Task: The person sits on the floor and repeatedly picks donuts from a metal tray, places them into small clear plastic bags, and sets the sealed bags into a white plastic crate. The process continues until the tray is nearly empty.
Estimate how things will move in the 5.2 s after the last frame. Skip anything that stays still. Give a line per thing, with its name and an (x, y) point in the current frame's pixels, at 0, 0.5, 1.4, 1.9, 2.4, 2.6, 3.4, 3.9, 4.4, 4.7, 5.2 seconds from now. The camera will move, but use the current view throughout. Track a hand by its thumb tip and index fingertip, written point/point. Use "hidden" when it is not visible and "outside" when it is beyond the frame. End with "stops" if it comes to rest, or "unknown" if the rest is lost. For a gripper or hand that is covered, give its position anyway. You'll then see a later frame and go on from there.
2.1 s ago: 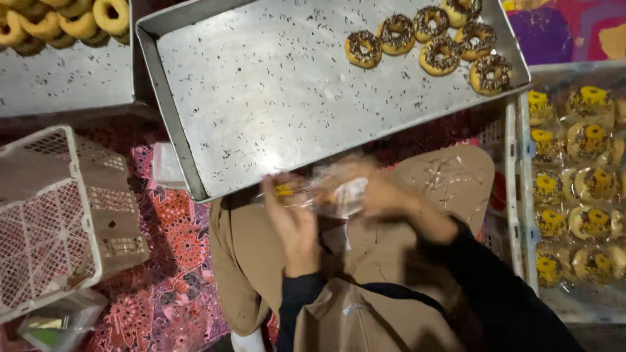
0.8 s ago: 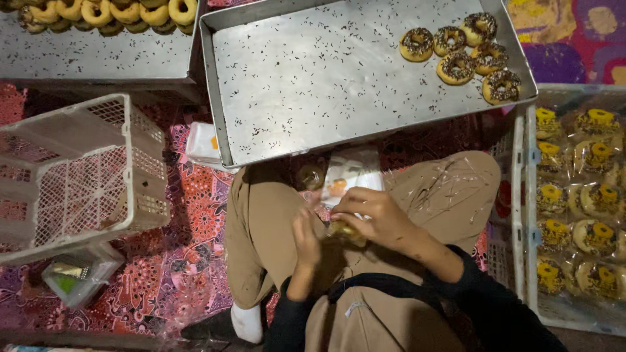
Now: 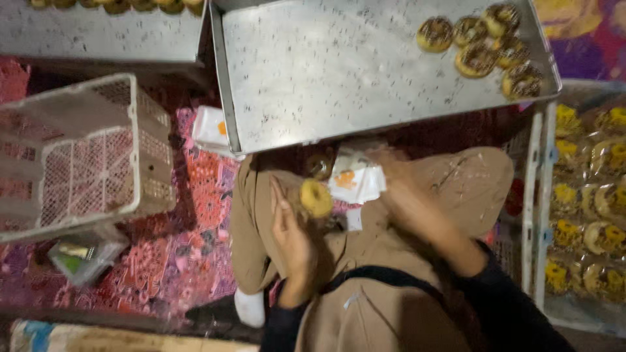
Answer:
chocolate sprinkle donut: (315, 198) (308, 220) (316, 184) (319, 168) stops
clear bag with yellow logo: (315, 198) (309, 216) (316, 184) (319, 168) stops
clear bag with yellow logo: hidden hidden hidden hidden hidden hidden hidden hidden (396, 191) (405, 197) (436, 164)
left hand: (286, 202)/(278, 181) (279, 180)/(284, 185) (320, 176)/(311, 173) (416, 198)/(420, 194) (335, 204)/(336, 201) (338, 210)/(338, 208) (371, 188)/(345, 174) (376, 190)/(352, 177) (396, 171)/(396, 175) (405, 191)/(402, 193) (448, 215)/(458, 185)
right hand: (376, 197)/(375, 164) (313, 177)/(310, 177) (343, 173)/(349, 165) (395, 176)/(392, 160) (378, 173)/(380, 171) (371, 157)/(373, 150) (370, 162)/(373, 152) (377, 159)/(382, 144) (404, 206)/(400, 195) (414, 217)/(407, 203) (424, 200)/(422, 183)

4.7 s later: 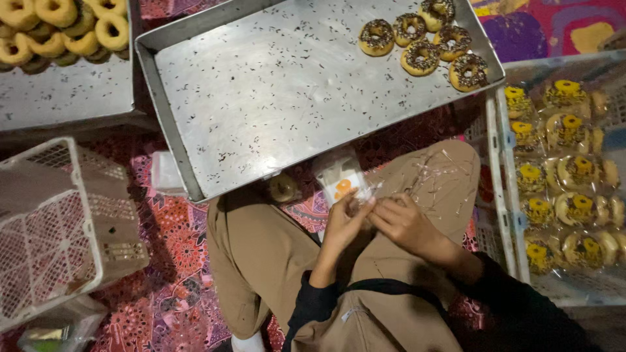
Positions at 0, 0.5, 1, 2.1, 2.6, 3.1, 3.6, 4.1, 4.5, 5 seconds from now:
chocolate sprinkle donut: (283, 187) (283, 187) (283, 187) (283, 187) (283, 187) (283, 187) (283, 187) (283, 187) (283, 187) (315, 190)
chocolate sprinkle donut: (377, 37) (377, 37) (369, 43) (326, 262) (348, 291) (277, 226) (262, 247) (215, 214) (283, 234) (353, 222)
clear bag with yellow logo: (283, 187) (283, 187) (283, 187) (283, 187) (283, 187) (283, 187) (283, 187) (283, 187) (283, 187) (315, 190)
clear bag with yellow logo: (368, 203) (386, 166) (236, 188) (319, 270) (349, 300) (272, 233) (251, 251) (202, 223) (275, 236) (354, 222)
left hand: (367, 198)/(365, 199) (407, 218)/(409, 186) (205, 203)/(212, 185) (277, 221)/(272, 204) (338, 252)/(339, 252) (279, 262)/(262, 241) (239, 229)/(243, 237) (205, 224)/(204, 228) (269, 231)/(267, 237) (302, 204)/(292, 197)
right hand: (379, 222)/(370, 211) (385, 204)/(381, 187) (362, 66)/(388, 19) (327, 256)/(320, 251) (347, 264)/(334, 247) (321, 241)/(312, 217) (273, 213)/(271, 213) (254, 205)/(252, 205) (305, 246)/(295, 226) (350, 220)/(347, 192)

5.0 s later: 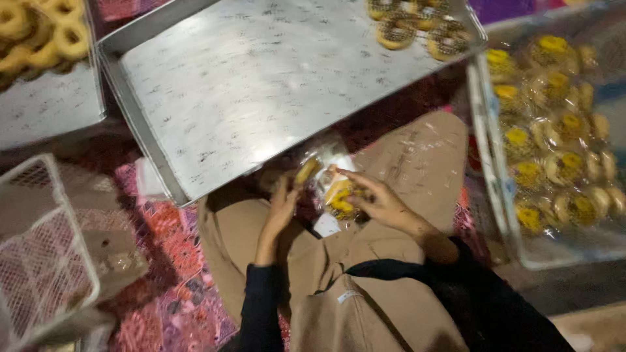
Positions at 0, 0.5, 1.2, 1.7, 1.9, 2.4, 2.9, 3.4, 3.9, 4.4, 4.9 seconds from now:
chocolate sprinkle donut: (306, 173) (365, 179) (380, 190) (401, 212) (415, 219) (592, 126) hidden hidden hidden hidden hidden
chocolate sprinkle donut: (343, 199) (503, 218) (435, 209) (431, 214) (458, 225) (620, 130) (610, 55) (598, 54) (578, 51) hidden hidden
chocolate sprinkle donut: (396, 31) (396, 31) (396, 31) (396, 31) (396, 31) (396, 31) (396, 31) (396, 31) (396, 31) (398, 36) (338, 172)
clear bag with yellow logo: (306, 173) (365, 179) (380, 190) (401, 212) (415, 219) (592, 126) hidden hidden hidden hidden hidden
clear bag with yellow logo: (343, 199) (503, 218) (435, 209) (431, 214) (458, 225) (620, 130) (610, 55) (598, 54) (578, 51) hidden hidden
clear bag with yellow logo: hidden hidden hidden hidden hidden hidden hidden hidden (339, 176) (265, 207) (262, 181)
left hand: (295, 189)/(284, 183) (360, 168)/(354, 159) (368, 191)/(368, 175) (394, 216)/(386, 192) (410, 232)/(401, 201) (395, 246)/(396, 241) (292, 219)/(285, 212) (290, 195)/(267, 194) (340, 176)/(341, 168) (234, 204)/(243, 198) (230, 189)/(242, 169)
right hand: (343, 199)/(337, 171) (524, 213)/(511, 197) (428, 208)/(442, 181) (404, 214)/(407, 189) (409, 235)/(429, 186) (537, 133)/(616, 105) (558, 80)/(573, 74) (322, 171)/(314, 158) (350, 183)/(346, 173) (388, 69)/(391, 0) (340, 194)/(337, 150)

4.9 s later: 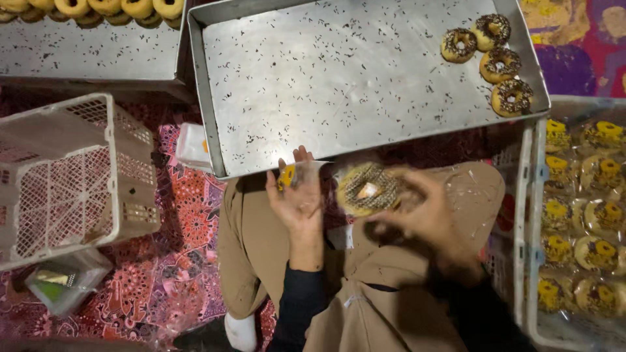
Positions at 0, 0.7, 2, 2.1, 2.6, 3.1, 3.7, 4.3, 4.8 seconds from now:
chocolate sprinkle donut: (368, 190) (322, 193) (332, 200) (336, 194) (341, 219) (361, 268) (310, 204) (267, 194) (332, 208)
clear bag with yellow logo: (298, 177) (296, 196) (313, 212) (324, 210) (340, 230) (365, 277) (305, 211) (265, 199) (326, 208)
left hand: (269, 175)/(283, 160) (262, 187)/(285, 170) (282, 193)/(285, 180) (285, 200)/(291, 180) (313, 201)/(291, 181) (353, 242)/(360, 243) (320, 258)/(292, 235) (255, 208)/(254, 212) (292, 204)/(292, 202)
right hand: (374, 210)/(381, 169) (338, 216)/(343, 187) (355, 219)/(361, 194) (349, 219)/(355, 199) (357, 243)/(346, 235) (365, 249)/(352, 235) (331, 227)/(324, 195) (296, 198)/(295, 199) (332, 220)/(331, 198)

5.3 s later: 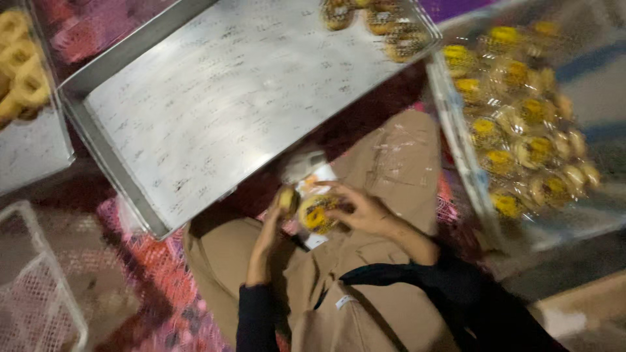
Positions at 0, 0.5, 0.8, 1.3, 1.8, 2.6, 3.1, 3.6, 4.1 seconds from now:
chocolate sprinkle donut: (318, 212) (520, 120) (568, 83) hidden hidden (530, 72) (530, 72) hidden hidden
clear bag with yellow logo: (318, 212) (520, 120) (568, 83) hidden hidden (530, 72) (530, 72) hidden hidden
donut in sealed clear bag: (288, 200) (503, 122) hidden hidden hidden hidden hidden hidden hidden
bunch of thin plastic strips: (396, 156) (396, 156) (396, 156) (396, 156) (385, 153) (469, 177) (395, 179) hidden hidden
left hand: (282, 205)/(287, 186) (364, 208)/(379, 184) (310, 212)/(322, 203) (348, 223)/(346, 204) (178, 321)/(166, 310) (421, 170)/(392, 123) (341, 258)/(343, 250) (166, 348)/(153, 337) (245, 267)/(227, 264)
right hand: (323, 213)/(318, 183) (481, 141)/(520, 116) (544, 94)/(572, 74) (331, 227)/(309, 203) (332, 190)/(311, 191) (487, 172)/(476, 165) (397, 174)/(394, 172) (312, 174)/(320, 165) (304, 183)/(302, 180)

